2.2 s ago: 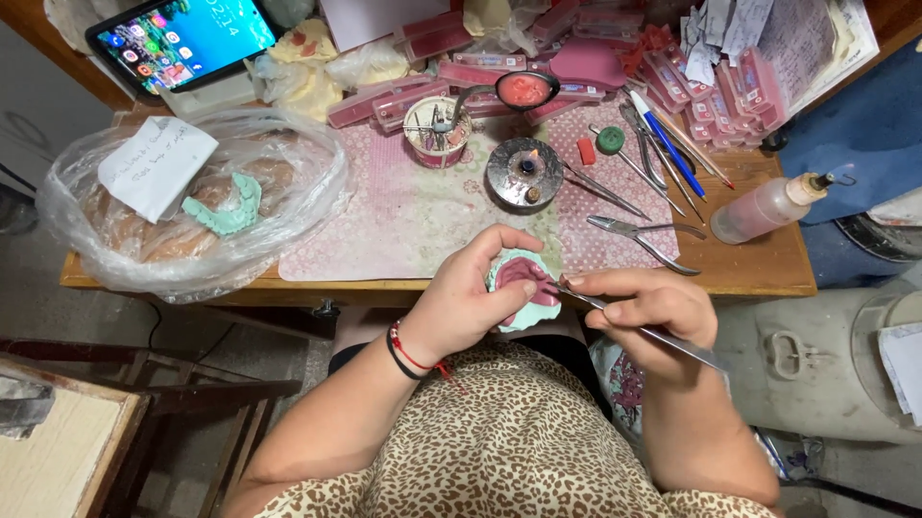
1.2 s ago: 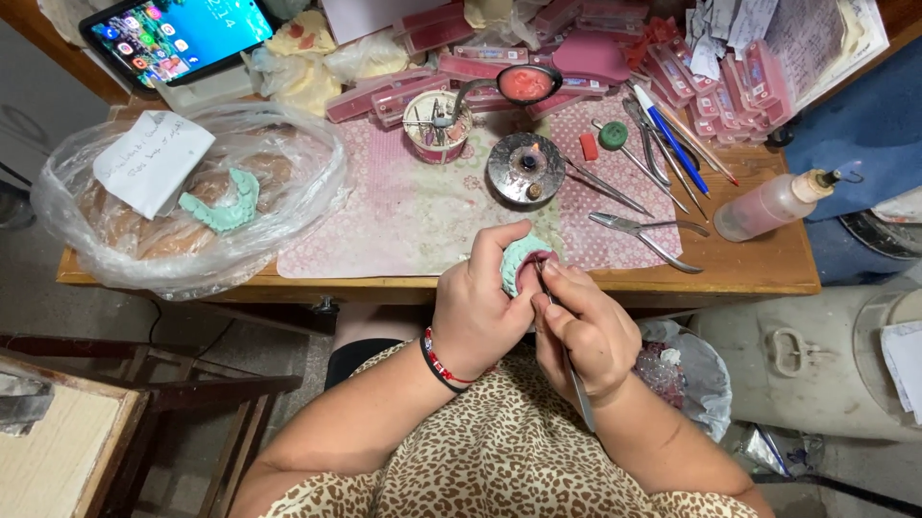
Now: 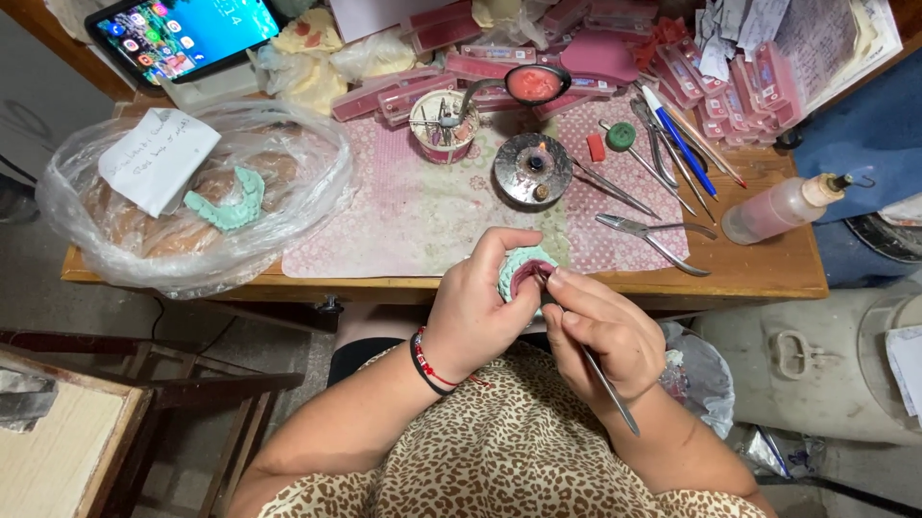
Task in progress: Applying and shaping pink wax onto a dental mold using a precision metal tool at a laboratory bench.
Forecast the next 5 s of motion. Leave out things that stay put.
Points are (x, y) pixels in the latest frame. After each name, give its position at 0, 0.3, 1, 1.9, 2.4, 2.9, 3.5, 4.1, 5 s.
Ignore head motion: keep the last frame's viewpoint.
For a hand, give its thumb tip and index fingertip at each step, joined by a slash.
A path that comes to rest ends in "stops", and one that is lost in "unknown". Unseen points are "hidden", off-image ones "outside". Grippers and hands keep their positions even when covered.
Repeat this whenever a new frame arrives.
green dental mold with pink wax plate: (527, 273) (529, 277) (524, 280) (523, 291) (520, 294) (518, 299) (518, 304) (516, 308) (513, 301)
flat-handled metal scalpel: (588, 354) (590, 358) (587, 362) (604, 357) (597, 355) (601, 353) (594, 361) (617, 353) (583, 363)
left hand: (530, 281)/(534, 237) (531, 282)/(537, 235) (529, 282)/(533, 239) (528, 291)/(547, 250) (524, 293)/(546, 255) (525, 294)/(552, 261) (520, 300)/(548, 269) (521, 311)/(529, 272) (517, 299)/(537, 271)
right hand: (540, 304)/(558, 323) (543, 309)/(562, 328) (541, 309)/(556, 330) (546, 312)/(567, 327) (550, 311)/(561, 331) (542, 316)/(566, 330) (540, 320)/(560, 341) (558, 326)/(577, 336) (530, 316)/(551, 334)

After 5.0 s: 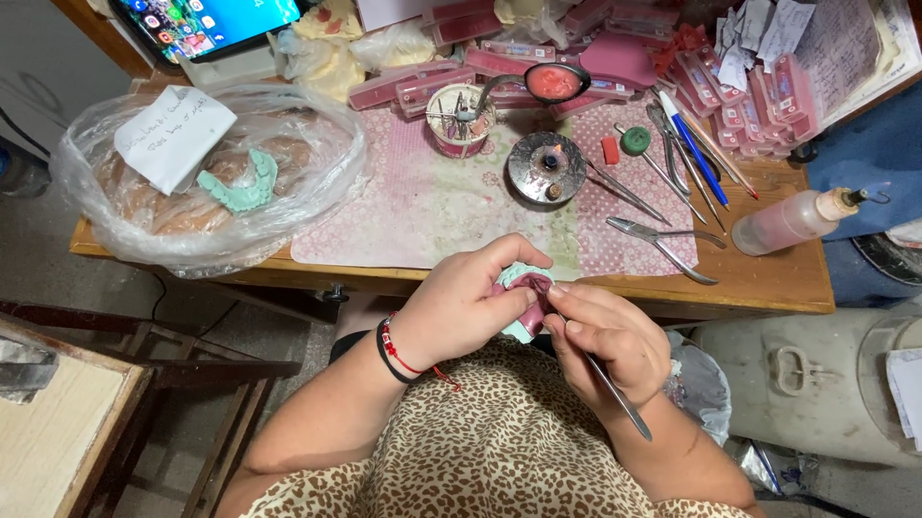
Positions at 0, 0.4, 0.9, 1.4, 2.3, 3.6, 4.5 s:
flat-handled metal scalpel: (594, 363) (594, 365) (592, 365) (615, 358) (579, 365) (585, 369) (589, 366)

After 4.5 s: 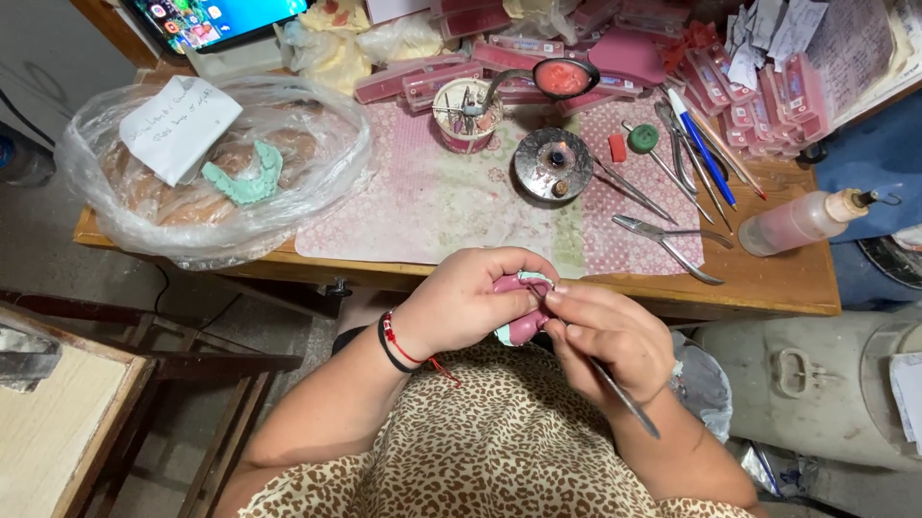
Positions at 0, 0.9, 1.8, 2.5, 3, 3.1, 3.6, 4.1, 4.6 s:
green dental mold with pink wax plate: (523, 307) (518, 305) (525, 300) (526, 288) (525, 295) (524, 299) (521, 313) (522, 325) (523, 309)
flat-handled metal scalpel: (595, 364) (584, 367) (586, 371) (570, 382) (576, 368) (579, 369) (599, 374) (618, 369) (626, 339)
left hand: (534, 302)/(561, 283) (524, 298)/(549, 283) (535, 292)/(559, 276) (525, 288)/(551, 259) (523, 297)/(553, 273) (520, 299)/(553, 278) (526, 311)/(557, 297) (530, 320)/(560, 301) (530, 302)/(552, 279)
right hand: (541, 320)/(560, 337) (540, 308)/(548, 330) (533, 330)/(551, 342) (525, 318)/(535, 330) (528, 314)/(541, 333) (532, 316)/(546, 338) (539, 322)/(557, 341) (550, 332)/(567, 346) (590, 313)/(568, 295)

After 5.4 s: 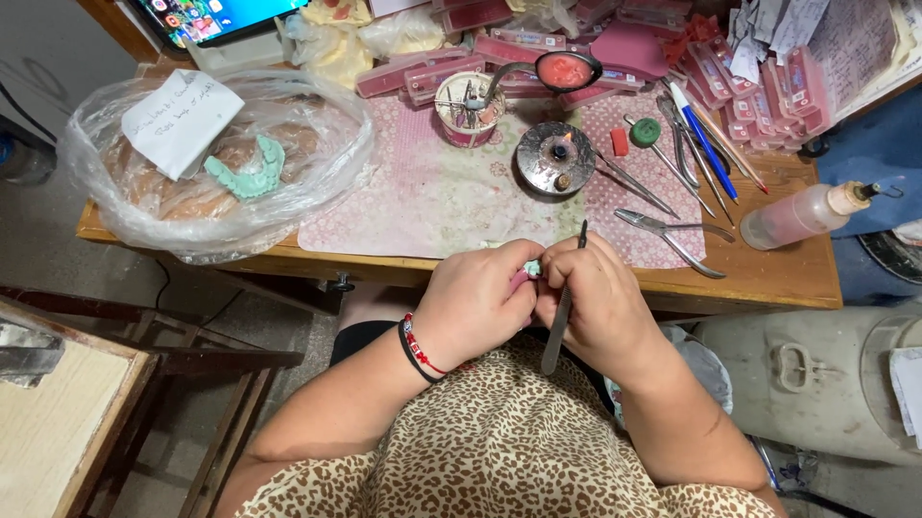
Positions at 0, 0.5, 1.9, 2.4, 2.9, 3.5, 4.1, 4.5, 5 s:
green dental mold with pink wax plate: (526, 278) (530, 277) (537, 276) (525, 253) (483, 227) (467, 210) (468, 198) (468, 196) (466, 205)
flat-handled metal scalpel: (565, 299) (577, 305) (669, 353) (761, 404) (724, 288) (673, 128) stops
thin double-ended metal wax spatula: (705, 177) (705, 177) (705, 177) (705, 177) (705, 177) (692, 158) (679, 140) (664, 166) (647, 189)
left hand: (528, 284)/(540, 262) (529, 287)/(544, 258) (538, 272)/(550, 240) (527, 255)/(520, 224) (484, 235)/(489, 198) (463, 216)/(461, 177) (471, 207)/(454, 196) (489, 239)/(466, 210) (478, 241)/(464, 208)
right hand: (542, 280)/(559, 286) (544, 282)/(566, 295) (600, 324)/(662, 332) (754, 393)/(768, 390) (715, 263)/(711, 271) (691, 173)/(701, 163) (703, 164)/(703, 150) (643, 158)/(639, 134) (633, 181)/(615, 170)

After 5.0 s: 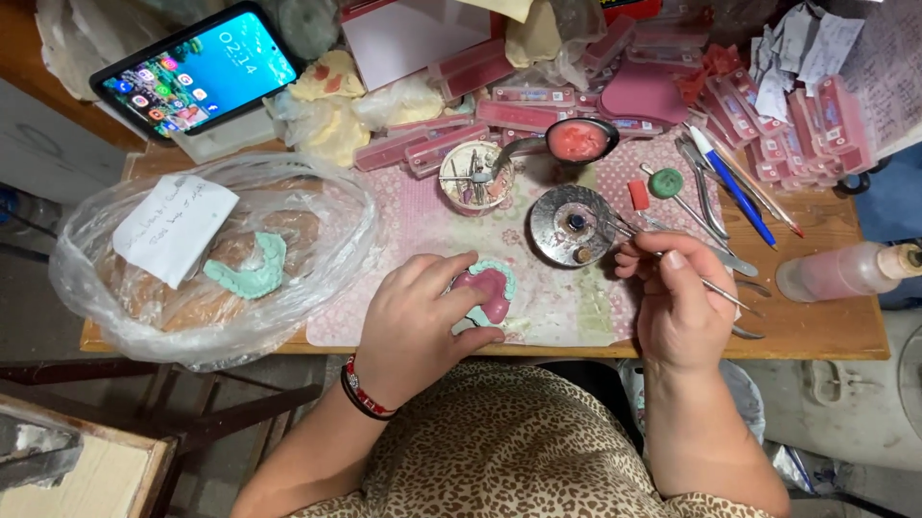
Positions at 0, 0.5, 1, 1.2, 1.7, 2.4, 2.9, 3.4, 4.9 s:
thin double-ended metal wax spatula: (683, 269) (678, 271) (678, 270) (676, 270) (675, 269) (677, 270) (677, 272) (644, 334) (658, 283)
left hand: (502, 329)/(485, 297) (503, 327)/(491, 293) (503, 326)/(489, 293) (504, 326)/(489, 292) (502, 325)/(490, 293) (502, 326)/(490, 294) (503, 327)/(491, 293) (502, 324)/(490, 292) (478, 321)/(492, 298)
right hand: (666, 258)/(644, 241) (653, 262)/(648, 249) (651, 263)/(647, 249) (650, 261)/(647, 250) (651, 261)/(647, 249) (657, 261)/(650, 250) (656, 262)/(651, 252) (614, 305)/(601, 281) (638, 268)/(623, 248)

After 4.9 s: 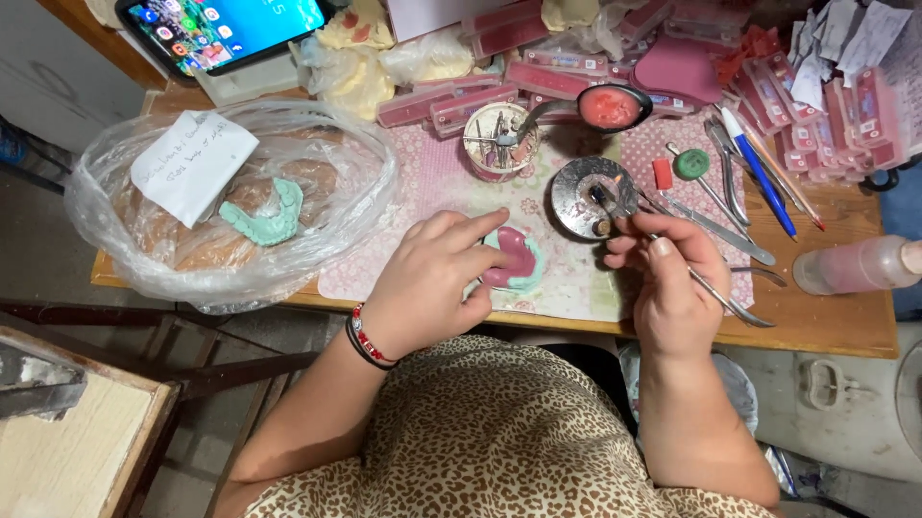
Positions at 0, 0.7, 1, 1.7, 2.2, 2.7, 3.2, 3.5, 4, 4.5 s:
green dental mold with pink wax plate: (509, 259) (513, 259) (511, 259) (516, 257) (513, 257) (513, 257) (516, 259) (516, 260) (509, 256) (373, 211)
thin double-ended metal wax spatula: (674, 259) (672, 258) (672, 260) (611, 336) (613, 326) (617, 326) (807, 196) (744, 178) hidden hidden
left hand: (488, 285)/(505, 263) (498, 298)/(503, 269) (499, 300)/(507, 267) (497, 291)/(503, 269) (498, 289)/(507, 265) (502, 291)/(507, 266) (505, 292)/(513, 266) (508, 293)/(523, 263) (504, 293)/(514, 262) (399, 245)/(374, 211)
right hand: (655, 243)/(641, 223) (655, 246)/(642, 224) (656, 248)/(643, 226) (585, 320)/(563, 311) (595, 308)/(569, 302) (592, 304)/(566, 303) (776, 247)/(782, 201) (756, 186)/(761, 163) (753, 187)/(757, 161) (607, 244)/(607, 235)

